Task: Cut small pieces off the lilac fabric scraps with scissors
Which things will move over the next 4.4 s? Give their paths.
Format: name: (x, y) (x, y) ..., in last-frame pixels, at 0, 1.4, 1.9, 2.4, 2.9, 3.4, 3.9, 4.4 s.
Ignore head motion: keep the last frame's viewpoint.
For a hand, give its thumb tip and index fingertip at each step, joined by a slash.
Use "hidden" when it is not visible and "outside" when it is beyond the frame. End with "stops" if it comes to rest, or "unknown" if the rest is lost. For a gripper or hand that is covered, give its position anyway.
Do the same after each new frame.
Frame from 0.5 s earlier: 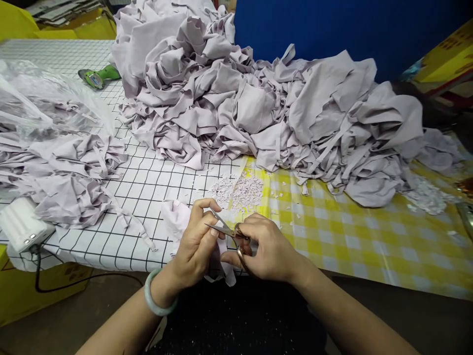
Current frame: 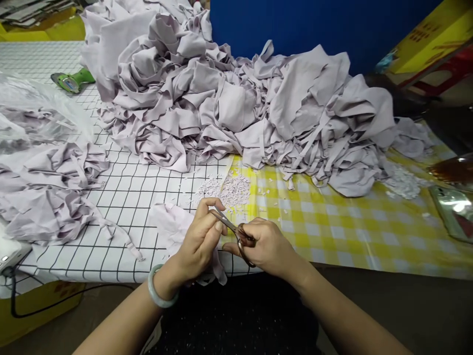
metal scissors with copper handles: (236, 231) hidden (227, 188) (143, 231) (161, 217) (173, 245) (213, 239) (215, 236)
lilac fabric piece with straps: hidden hidden (44, 224) (122, 252) (123, 240) (104, 244) (130, 247) (139, 242)
left hand: (219, 221)/(226, 237) (291, 207)/(297, 204) (95, 222)/(90, 227) (123, 263)/(122, 264) (122, 266)/(129, 272) (133, 234)/(147, 245) (187, 229)/(196, 241) (197, 229)/(205, 237)

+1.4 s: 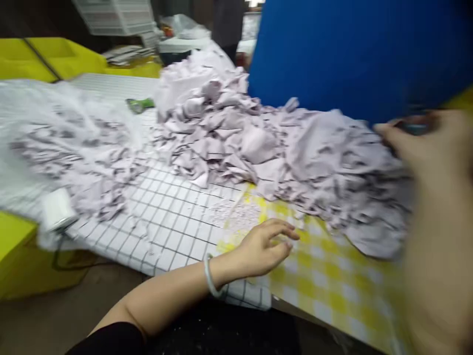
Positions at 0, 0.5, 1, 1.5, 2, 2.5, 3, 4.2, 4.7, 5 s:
metal scissors with copper handles: hidden (232, 209) (158, 227) (174, 219) (178, 245) (212, 251) (214, 248) (201, 256) (239, 251) (269, 250)
lilac fabric piece with straps: hidden (93, 202) (140, 238) (143, 229) (131, 227) (149, 235) (155, 233) (175, 250) (186, 261) (179, 283)
left hand: (287, 241)/(293, 239) (124, 211)/(120, 213) (140, 246)/(138, 248) (137, 249)/(140, 257) (154, 225)/(161, 236) (193, 234)/(198, 247) (201, 236)/(206, 245) (158, 228)/(152, 232) (166, 250)/(174, 233) (134, 224)/(140, 221)

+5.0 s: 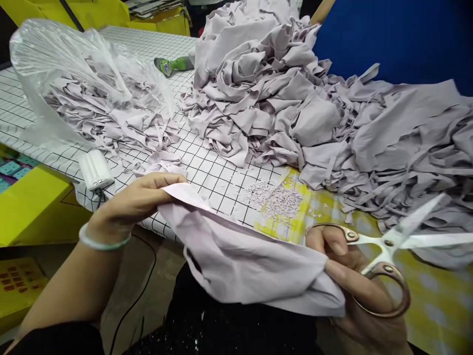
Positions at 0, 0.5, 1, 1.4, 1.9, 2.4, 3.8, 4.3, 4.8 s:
metal scissors with copper handles: (388, 243) (244, 210) (233, 204) (230, 197) (253, 181) (229, 181) (292, 232) (242, 241) hidden
lilac fabric piece with straps: (248, 258) (220, 218) (210, 220) (208, 210) (213, 206) (208, 223) (236, 205) (223, 212) outside
left hand: (186, 190)/(191, 188) (215, 162)/(232, 186) (206, 231)/(189, 238) (204, 209)/(205, 206) (202, 208)/(203, 215) (218, 200)/(224, 216) (286, 217)/(291, 231) (221, 210)/(230, 229) outside
right hand: (318, 252)/(331, 249) (220, 214)/(239, 207) (212, 215)/(226, 206) (204, 209)/(220, 201) (228, 197)/(235, 189) (206, 205)/(215, 202) (279, 238)/(304, 258) (225, 260)/(242, 239) outside

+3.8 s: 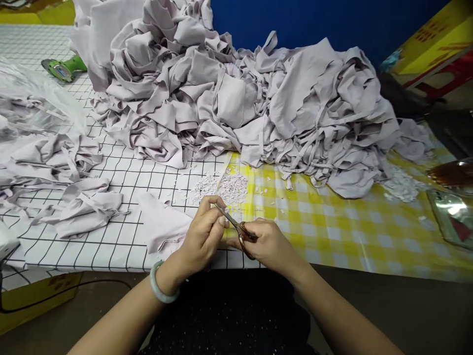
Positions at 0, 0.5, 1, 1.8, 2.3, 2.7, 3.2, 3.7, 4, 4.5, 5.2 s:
metal scissors with copper handles: (237, 226) (175, 269) outside (170, 202) (151, 214) (165, 215) (164, 220) (156, 220) (196, 232) (215, 230) (231, 220)
lilac fabric piece with straps: (166, 227) (131, 254) (391, 71) hidden hidden hidden hidden hidden hidden hidden hidden
lilac fabric piece with straps: (85, 207) (85, 207) (85, 207) (125, 223) (130, 233) (131, 236) (114, 237) (102, 239) (117, 236) (136, 232) (147, 226)
left hand: (222, 217)/(230, 230) (107, 267)/(123, 286) (410, 48)/(397, 36) (130, 254)/(143, 238) (132, 260)/(136, 258) (150, 284)/(142, 276) (114, 275)/(125, 284) (122, 233)/(141, 245) (164, 225)/(179, 238) (192, 225)/(199, 236) (213, 217)/(218, 229)
right hand: (225, 238)/(253, 246) (154, 306)/(176, 266) outside (159, 220)/(173, 202) (151, 229)/(155, 219) (152, 241)/(164, 221) (135, 255)/(156, 230) (129, 251)/(149, 232) (184, 253)/(201, 237) (203, 249)/(224, 244) (219, 229)/(245, 237)

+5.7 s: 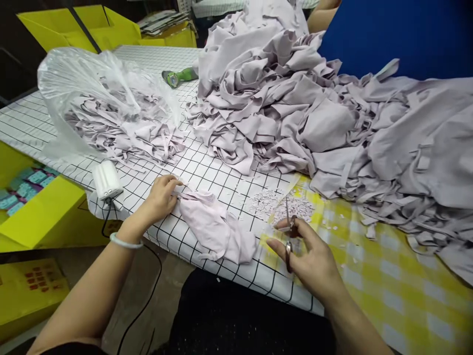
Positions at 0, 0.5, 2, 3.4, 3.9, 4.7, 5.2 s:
metal scissors with copper handles: (289, 233) (214, 206) (241, 195) (273, 240) (278, 241) (322, 247) (412, 295)
lilac fabric piece with straps: (214, 227) (203, 222) (220, 230) (223, 213) (226, 214) (231, 211) (263, 288)
left hand: (176, 194)/(182, 190) (182, 207)/(180, 210) (213, 230)/(214, 246) (258, 220)/(264, 239) (271, 226)/(276, 245) (275, 229)/(274, 246) (248, 293)/(258, 243)
right hand: (268, 237)/(279, 228) (205, 213)/(214, 207) (217, 216)/(230, 205) (255, 252)/(271, 254) (258, 253)/(282, 262) (283, 257)/(294, 244) (300, 277)/(315, 267)

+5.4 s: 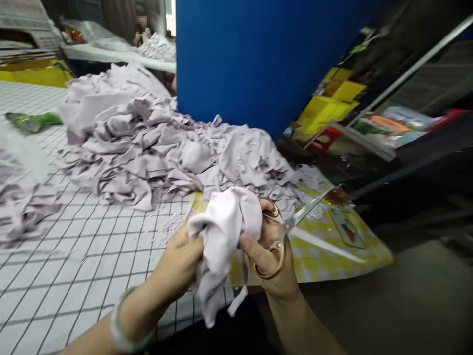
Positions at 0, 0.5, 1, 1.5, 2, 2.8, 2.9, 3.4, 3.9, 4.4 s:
metal scissors with copper handles: (287, 227) (220, 233) (176, 237) (145, 240) (107, 248) (112, 263) (111, 277) (174, 276) (181, 271) (199, 263)
lilac fabric piece with straps: (222, 242) (258, 150) hidden hidden hidden hidden hidden hidden hidden hidden
lilac fabric piece with straps: hidden hidden outside (70, 276) (65, 286) (71, 314) (72, 319) (88, 293) (101, 288) (121, 281)
left hand: (224, 235)/(229, 227) (242, 197)/(241, 187) (37, 231)/(41, 226) (82, 261)/(70, 275) (49, 280)/(65, 283) (63, 283)/(79, 298) (71, 278)/(84, 296) (151, 267)/(157, 287) (161, 267)/(170, 284) (181, 256)/(185, 274)

